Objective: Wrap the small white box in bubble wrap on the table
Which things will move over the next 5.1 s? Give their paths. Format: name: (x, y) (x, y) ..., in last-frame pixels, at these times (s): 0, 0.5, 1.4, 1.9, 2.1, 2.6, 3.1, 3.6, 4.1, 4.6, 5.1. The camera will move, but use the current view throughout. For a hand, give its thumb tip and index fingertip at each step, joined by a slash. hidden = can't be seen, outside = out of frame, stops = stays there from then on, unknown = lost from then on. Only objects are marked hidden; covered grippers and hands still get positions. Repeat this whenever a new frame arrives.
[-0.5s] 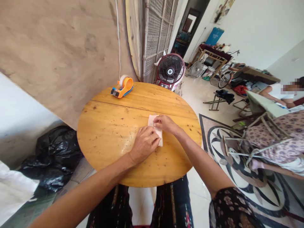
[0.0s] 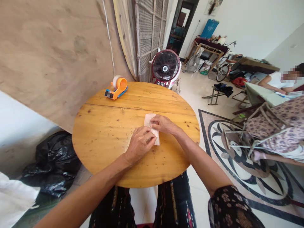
left hand: (154, 137)/(154, 140) (154, 136)/(154, 139) (155, 136)/(155, 138) (155, 136)/(155, 138) (154, 136)/(155, 138) (154, 137)/(155, 137) (154, 138)/(155, 138) (154, 139)/(155, 140) (152, 139)/(154, 139) (152, 139)/(154, 129) (142, 129)/(146, 126)
right hand: (152, 125)/(153, 127) (152, 127)/(150, 124) (155, 127)/(152, 129) (155, 126)/(152, 130) (155, 126)/(152, 130) (155, 126)/(153, 130) (157, 126)/(153, 129) (156, 143)/(152, 131) stops

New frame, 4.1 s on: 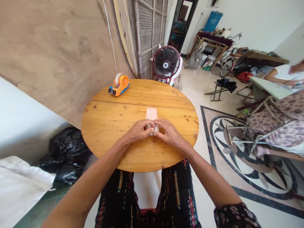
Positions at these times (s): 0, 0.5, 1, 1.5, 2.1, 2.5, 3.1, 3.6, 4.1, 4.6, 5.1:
left hand: (152, 130)/(154, 130) (152, 130)/(154, 121) (143, 122)/(147, 119) (146, 114)/(145, 109) (143, 111)/(143, 112) (143, 113)/(144, 108) (148, 112)/(148, 113) (148, 112)/(145, 115) (148, 114)/(146, 116) stops
right hand: (154, 133)/(151, 123) (154, 132)/(151, 123) (155, 133)/(153, 123) (156, 133)/(152, 123) (155, 133)/(152, 123) (155, 132)/(152, 123) (155, 132)/(152, 123) (155, 132)/(152, 123) (155, 130)/(152, 122) (153, 121)/(152, 123) (153, 120)/(150, 120)

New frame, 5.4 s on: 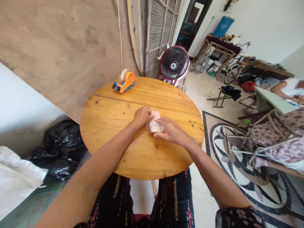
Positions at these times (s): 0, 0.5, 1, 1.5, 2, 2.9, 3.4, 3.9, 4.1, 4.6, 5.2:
small white box: (156, 127) (157, 124) (156, 119) (156, 119) (155, 118) (155, 122) (155, 123) stops
left hand: (152, 116)/(150, 117) (150, 117)/(150, 117) (147, 113)/(149, 111) (153, 114)/(151, 111) (154, 116)/(153, 114) (155, 119)/(153, 114) (154, 120)/(154, 115) stops
right hand: (156, 132)/(154, 123) (156, 127)/(156, 125) (155, 119)/(155, 116) (157, 117)/(155, 116) (157, 118)/(155, 114) (157, 123)/(155, 114) (158, 123)/(156, 114) (162, 116)/(160, 115) (158, 117)/(156, 115) (156, 111)/(156, 115) (158, 113)/(157, 117)

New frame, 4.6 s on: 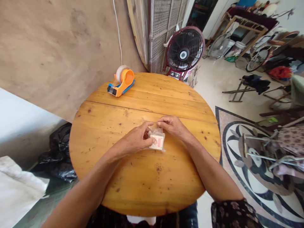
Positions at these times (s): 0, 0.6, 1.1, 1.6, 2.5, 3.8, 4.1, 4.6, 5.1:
pinkish bubble wrap sheet: (156, 139) (157, 140) (157, 142) (156, 143) (155, 137) (155, 132) stops
small white box: (157, 142) (157, 142) (157, 142) (156, 142) (156, 137) (157, 131) stops
left hand: (153, 140)/(156, 126) (152, 138)/(155, 125) (155, 138)/(158, 129) (152, 138)/(160, 133) (156, 144)/(160, 124) (148, 142)/(149, 133) (142, 143)/(142, 143) (146, 139)/(145, 142) (145, 138)/(145, 140)
right hand: (158, 123)/(158, 128) (159, 129)/(158, 133) (158, 135)/(155, 140) (162, 144)/(156, 146) (160, 144)/(156, 120) (161, 141)/(159, 126) (165, 141)/(160, 128) (167, 135)/(163, 134) (165, 138)/(164, 135)

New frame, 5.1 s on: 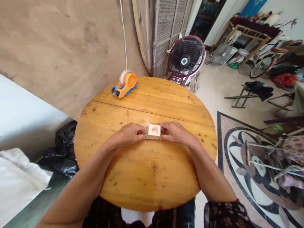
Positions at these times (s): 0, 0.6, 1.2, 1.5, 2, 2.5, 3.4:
left hand: (143, 137)/(143, 138) (148, 137)/(150, 127) (147, 131)/(153, 127) (152, 125)/(150, 129) (153, 129)/(150, 129) (150, 123)/(148, 127) (151, 127)/(151, 129)
right hand: (162, 137)/(162, 135) (156, 140)/(157, 131) (158, 139)/(159, 132) (158, 139)/(159, 134) (157, 140)/(159, 134) (157, 143)/(156, 131) (156, 142)/(157, 133)

